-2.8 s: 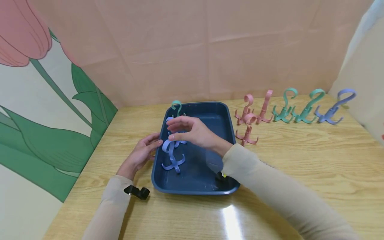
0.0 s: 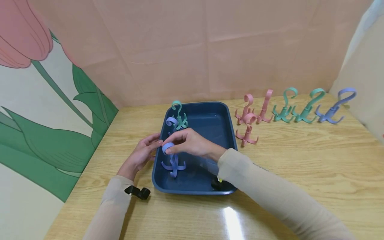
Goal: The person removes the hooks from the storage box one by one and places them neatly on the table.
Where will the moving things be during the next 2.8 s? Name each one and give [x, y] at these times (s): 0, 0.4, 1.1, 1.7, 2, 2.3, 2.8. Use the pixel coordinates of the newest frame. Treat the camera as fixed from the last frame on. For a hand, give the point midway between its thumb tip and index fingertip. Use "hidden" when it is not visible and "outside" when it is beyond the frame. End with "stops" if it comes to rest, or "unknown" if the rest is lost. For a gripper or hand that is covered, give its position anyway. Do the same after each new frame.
blue plastic four-prong hook: [173, 159] [174, 157] [184, 151] [202, 144] [214, 141] [223, 139] [243, 136]
right hand: [173, 147] [173, 145] [184, 138] [206, 129] [220, 124] [231, 122] [254, 119]

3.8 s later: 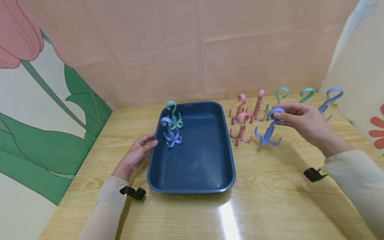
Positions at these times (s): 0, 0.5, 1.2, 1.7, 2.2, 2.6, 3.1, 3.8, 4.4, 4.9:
blue plastic four-prong hook: [271, 129] [266, 129] [264, 127] stops
right hand: [283, 113] [277, 115] [275, 116] [277, 120] [281, 113] [271, 107] [249, 103] [208, 110] [182, 115] [173, 120]

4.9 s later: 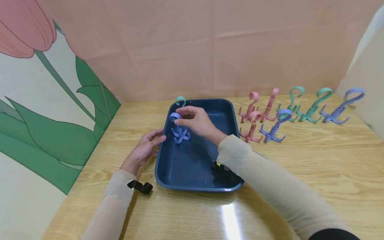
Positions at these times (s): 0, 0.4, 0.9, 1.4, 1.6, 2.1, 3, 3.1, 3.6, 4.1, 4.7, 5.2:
blue plastic four-prong hook: [179, 129] [180, 129] [180, 129] [180, 130] [180, 130] [183, 129] [194, 125] [197, 126] [219, 128] [245, 130] [278, 133] [303, 134]
right hand: [183, 116] [181, 116] [182, 118] [182, 117] [182, 117] [184, 117] [198, 110] [202, 110] [226, 112] [256, 116] [295, 121] [325, 121]

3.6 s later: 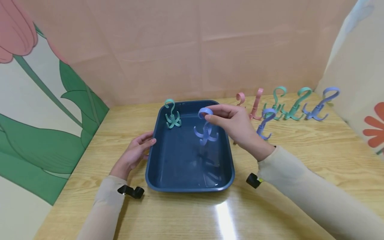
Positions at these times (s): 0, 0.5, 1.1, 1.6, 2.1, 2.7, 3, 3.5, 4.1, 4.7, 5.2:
blue plastic four-prong hook: [207, 128] [232, 129] [262, 132] [284, 132] [292, 128] [284, 125] stops
right hand: [214, 113] [242, 115] [278, 119] [304, 118] [310, 116] [302, 113] [301, 112] [304, 116] [312, 107] [280, 96] [235, 97]

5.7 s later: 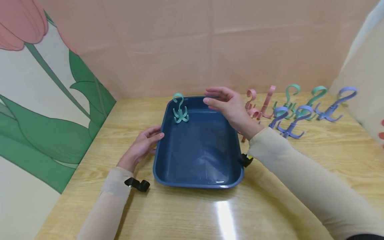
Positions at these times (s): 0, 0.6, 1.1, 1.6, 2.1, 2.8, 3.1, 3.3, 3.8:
green plastic four-prong hook: [180, 109] [180, 109] [180, 109] [180, 110] [180, 111] [187, 111] [193, 111] [198, 110] [218, 110]
right hand: [214, 94] [193, 96] [184, 95] [182, 99] [183, 99] [189, 97] [196, 95] [202, 93] [225, 90]

